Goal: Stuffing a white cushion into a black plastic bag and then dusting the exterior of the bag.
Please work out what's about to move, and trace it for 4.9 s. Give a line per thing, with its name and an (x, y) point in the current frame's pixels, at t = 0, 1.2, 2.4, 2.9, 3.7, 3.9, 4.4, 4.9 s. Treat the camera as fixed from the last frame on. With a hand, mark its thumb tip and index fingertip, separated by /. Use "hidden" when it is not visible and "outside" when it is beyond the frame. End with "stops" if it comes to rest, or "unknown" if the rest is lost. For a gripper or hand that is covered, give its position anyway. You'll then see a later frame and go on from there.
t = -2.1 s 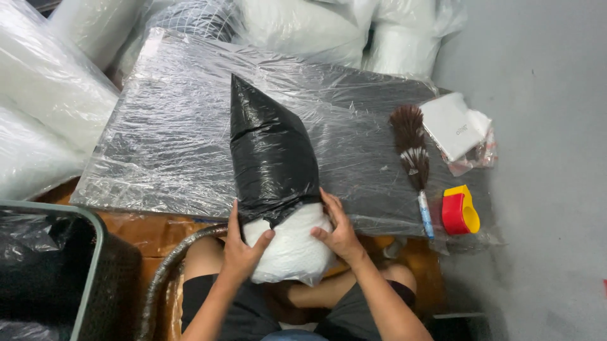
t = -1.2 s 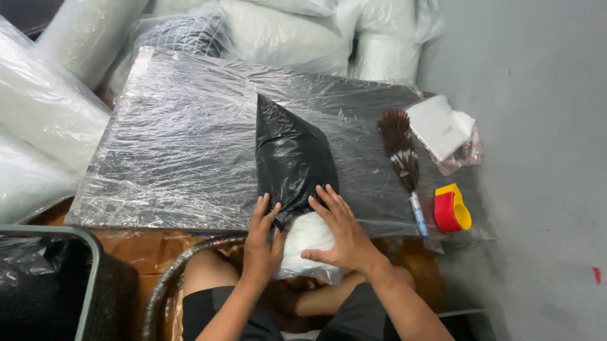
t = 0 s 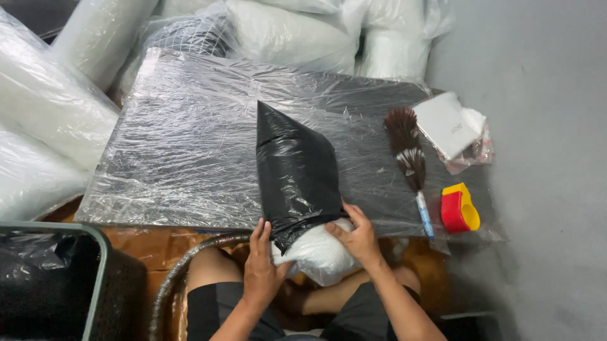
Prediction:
white cushion wrapped in clear plastic: (317, 252) (329, 226) (318, 233) (316, 236) (307, 247) (302, 241) (327, 236) (339, 230)
black plastic bag: (297, 175) (313, 153) (290, 155) (288, 156) (279, 167) (281, 164) (320, 161) (323, 150)
left hand: (294, 259)/(267, 223) (305, 238)/(290, 204) (320, 241)/(280, 207) (312, 233)/(288, 208) (288, 245)/(280, 227) (281, 236)/(272, 222) (305, 232)/(301, 215) (322, 217)/(317, 208)
right hand: (325, 229)/(340, 201) (349, 205)/(351, 197) (331, 200)/(334, 187) (334, 211)/(339, 207) (332, 220)/(331, 195) (324, 220)/(331, 195) (345, 232)/(367, 204) (349, 226)/(374, 208)

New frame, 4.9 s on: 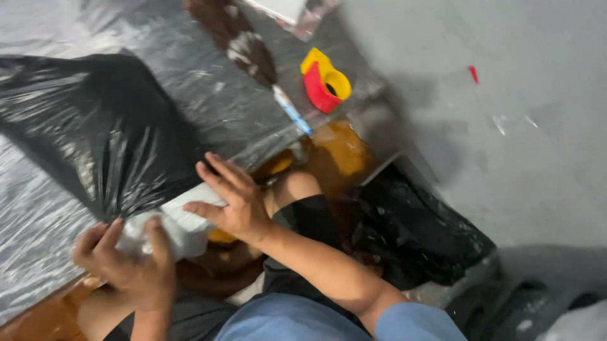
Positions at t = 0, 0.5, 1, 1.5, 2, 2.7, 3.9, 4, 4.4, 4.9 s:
white cushion wrapped in clear plastic: (174, 225) (174, 205) (147, 222) (147, 222) (147, 222) (147, 222) (147, 222) (147, 222) (147, 222) hidden
black plastic bag: hidden (425, 217) (420, 221) (259, 183) (155, 264) (114, 284) (185, 318) (208, 286) (200, 232) (208, 229)
left hand: (147, 222)/(120, 226) (136, 217)/(104, 214) (129, 250)/(81, 231) outside/(98, 282) (67, 339)/(76, 304) outside outside (130, 326)/outside (92, 251)/(113, 248) (111, 225)/(123, 234)
right hand: (187, 207)/(200, 167) (377, 209)/(392, 193) (442, 198)/(446, 203) (260, 314)/(264, 293) (139, 254)/(114, 209) (192, 251)/(185, 240) (233, 305)/(242, 303) (260, 234)/(243, 225) (249, 177)/(242, 172) (230, 159)/(233, 165)

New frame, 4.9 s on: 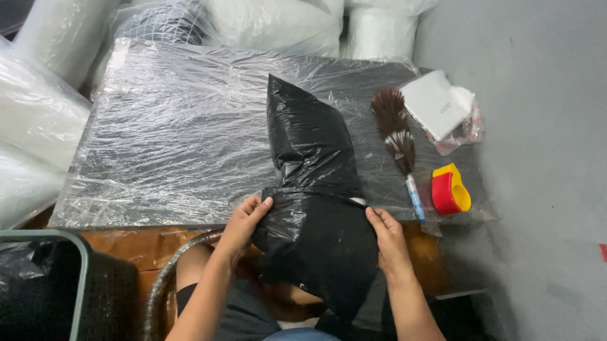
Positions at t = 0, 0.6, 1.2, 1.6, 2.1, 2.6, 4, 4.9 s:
black plastic bag: (310, 138) (310, 138) (310, 138) (310, 138) (311, 115) (311, 114) (289, 133) (296, 125)
black plastic bag: (318, 246) (331, 266) (333, 269) (330, 260) (336, 244) (316, 239) (313, 248) (309, 243)
left hand: (268, 200)/(268, 210) (285, 225)/(286, 241) (291, 227)/(291, 242) (284, 217)/(297, 218) (282, 211)/(283, 195) (276, 201)/(272, 183) (252, 188)/(253, 187) (256, 186)/(260, 191)
right hand: (370, 209)/(367, 214) (373, 208)/(367, 210) (374, 219)/(370, 206) (365, 209)/(370, 205) (371, 193)/(364, 185) (362, 184)/(371, 184) (347, 183)/(349, 182) (355, 187)/(351, 192)

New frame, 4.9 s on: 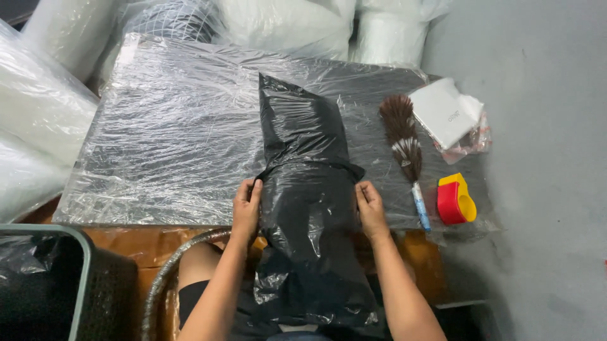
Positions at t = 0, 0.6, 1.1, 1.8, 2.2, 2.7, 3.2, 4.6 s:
black plastic bag: (303, 123) (298, 195) (298, 202) (298, 200) (295, 197) (295, 198) (297, 192) (294, 158)
black plastic bag: (311, 242) (366, 109) (353, 112) (336, 94) (330, 88) (328, 89) (332, 96) (338, 245)
left hand: (260, 183)/(264, 188) (269, 134)/(265, 145) (266, 158)/(265, 165) (260, 162)/(256, 169) (264, 161)/(259, 165) (270, 163)/(267, 174) (269, 167)/(263, 178) (267, 203)/(266, 203)
right hand: (357, 187)/(353, 192) (380, 153)/(387, 146) (370, 164)/(365, 166) (357, 165)/(354, 167) (349, 167)/(351, 166) (351, 160)/(351, 166) (357, 160)/(354, 161) (362, 181)/(359, 181)

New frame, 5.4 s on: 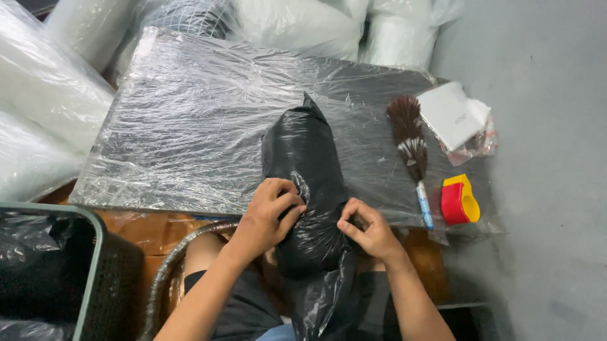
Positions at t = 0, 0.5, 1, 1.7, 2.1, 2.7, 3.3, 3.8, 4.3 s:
black plastic bag: (303, 152) (300, 151) (309, 151) (321, 152) (322, 147) (309, 143) (300, 148) stops
black plastic bag: (315, 256) (315, 257) (318, 257) (330, 254) (338, 252) (318, 255) (284, 259) (285, 261) (283, 264)
left hand: (305, 209)/(302, 205) (291, 236)/(282, 234) (298, 199)/(294, 199) (305, 201)/(302, 200) (298, 181)/(298, 178) (270, 187)/(272, 187) (253, 195)/(244, 188) (281, 209)/(280, 203) (282, 207)/(277, 204)
right hand: (337, 224)/(343, 222) (336, 223)/(339, 224) (345, 196)/(348, 201) (361, 204)/(362, 204) (360, 185)/(363, 191) (354, 206)/(350, 191) (327, 219)/(331, 212) (326, 225)/(330, 221) (327, 220)/(327, 219)

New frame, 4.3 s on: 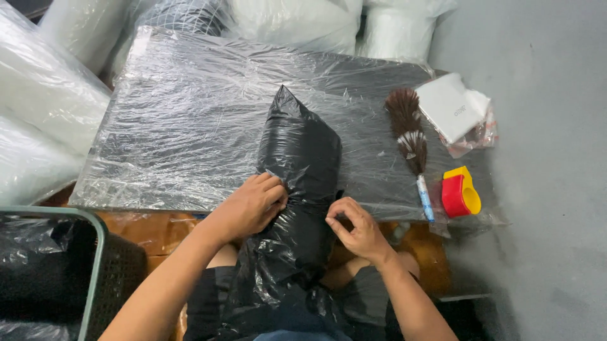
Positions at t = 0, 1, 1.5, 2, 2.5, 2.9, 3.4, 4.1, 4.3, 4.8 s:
black plastic bag: (300, 144) (302, 144) (302, 142) (302, 146) (303, 143) (304, 142) (301, 133) (288, 140) (286, 143) (286, 145)
black plastic bag: (285, 263) (287, 263) (284, 263) (286, 265) (286, 265) (287, 264) (301, 251) (294, 250) (299, 253) (301, 255)
left hand: (283, 207)/(278, 203) (294, 202)/(289, 202) (298, 197)/(293, 198) (302, 197)/(296, 193) (304, 202)/(300, 196) (310, 191)/(303, 193) (291, 169)/(285, 168) (246, 177)/(239, 186) (243, 198)/(242, 206) (243, 194)/(246, 204)
right hand: (329, 219)/(329, 218) (305, 215)/(310, 205) (316, 204)/(319, 205) (336, 214)/(338, 217) (337, 214)/(337, 210) (337, 210)/(337, 211) (332, 177)/(332, 181) (328, 186)/(326, 190) (319, 182)/(319, 185) (325, 193)/(328, 192)

